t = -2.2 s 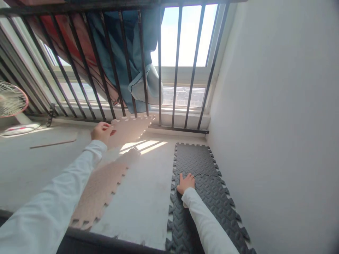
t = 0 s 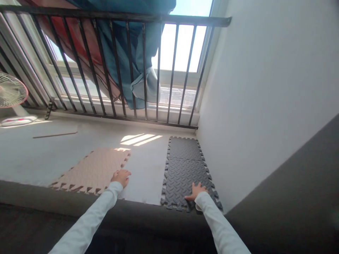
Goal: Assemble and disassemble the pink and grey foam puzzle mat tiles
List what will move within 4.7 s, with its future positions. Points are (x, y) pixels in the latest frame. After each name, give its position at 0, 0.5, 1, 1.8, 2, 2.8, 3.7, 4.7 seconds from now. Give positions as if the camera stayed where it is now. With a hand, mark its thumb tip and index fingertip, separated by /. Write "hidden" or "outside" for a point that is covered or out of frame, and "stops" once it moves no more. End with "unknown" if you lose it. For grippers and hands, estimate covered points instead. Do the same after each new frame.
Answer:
grey foam puzzle tile: (184, 149) (184, 149) (186, 146) (189, 141) (187, 138) hidden (93, 166) (94, 167)
left hand: (126, 178)/(131, 176) (168, 160)/(169, 158) unknown

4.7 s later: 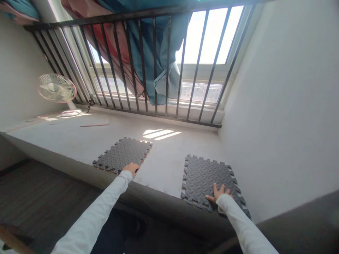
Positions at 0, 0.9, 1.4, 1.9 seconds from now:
left hand: (134, 174)/(139, 170) (200, 211)/(201, 209) (198, 207)/(200, 206) (199, 204)/(201, 203)
right hand: (206, 195)/(215, 185) (234, 245)/(229, 236) (229, 246)/(225, 237) (230, 250)/(224, 239)

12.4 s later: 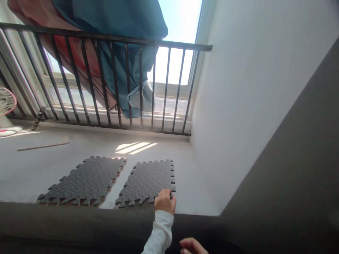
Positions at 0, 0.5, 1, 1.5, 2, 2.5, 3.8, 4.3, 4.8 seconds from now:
grey foam puzzle tile: (88, 180) (88, 180) (88, 180) (88, 180) (88, 180) (88, 180) (88, 180) (88, 180) (103, 184)
grey foam puzzle tile: (149, 181) (171, 189) (172, 189) (176, 189) (185, 187) stops
left hand: (171, 196)/(171, 195) (159, 213)/(157, 200) (151, 218)/(152, 206) (157, 215)/(159, 204) (164, 209)/(167, 199) (163, 209)/(168, 200) (118, 201)/(116, 194) (99, 203)/(97, 200) (123, 198)/(124, 197)

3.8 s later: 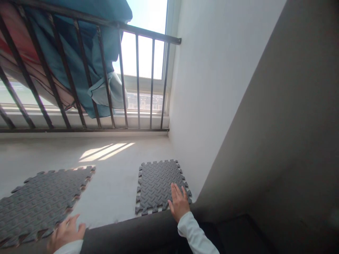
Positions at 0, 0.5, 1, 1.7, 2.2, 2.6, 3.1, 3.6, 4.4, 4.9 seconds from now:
grey foam puzzle tile: (41, 203) (41, 203) (57, 206) (121, 191) (119, 191) (115, 189) (115, 192) (114, 192) (109, 194) (109, 194)
left hand: (84, 219)/(82, 211) (56, 230)/(53, 226) (91, 213)/(93, 212) (146, 216)/(146, 205) (143, 209)/(145, 206) (136, 207)/(138, 208) (140, 205)/(142, 201) (142, 197)/(145, 196) (138, 194)/(142, 195) (138, 193)/(141, 194)

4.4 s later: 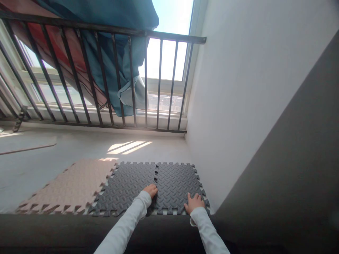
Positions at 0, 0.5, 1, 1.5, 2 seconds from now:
left hand: (154, 193)/(157, 195) (154, 191)/(157, 193) (152, 192)/(156, 193) (152, 194)/(155, 191) (150, 205)/(153, 190)

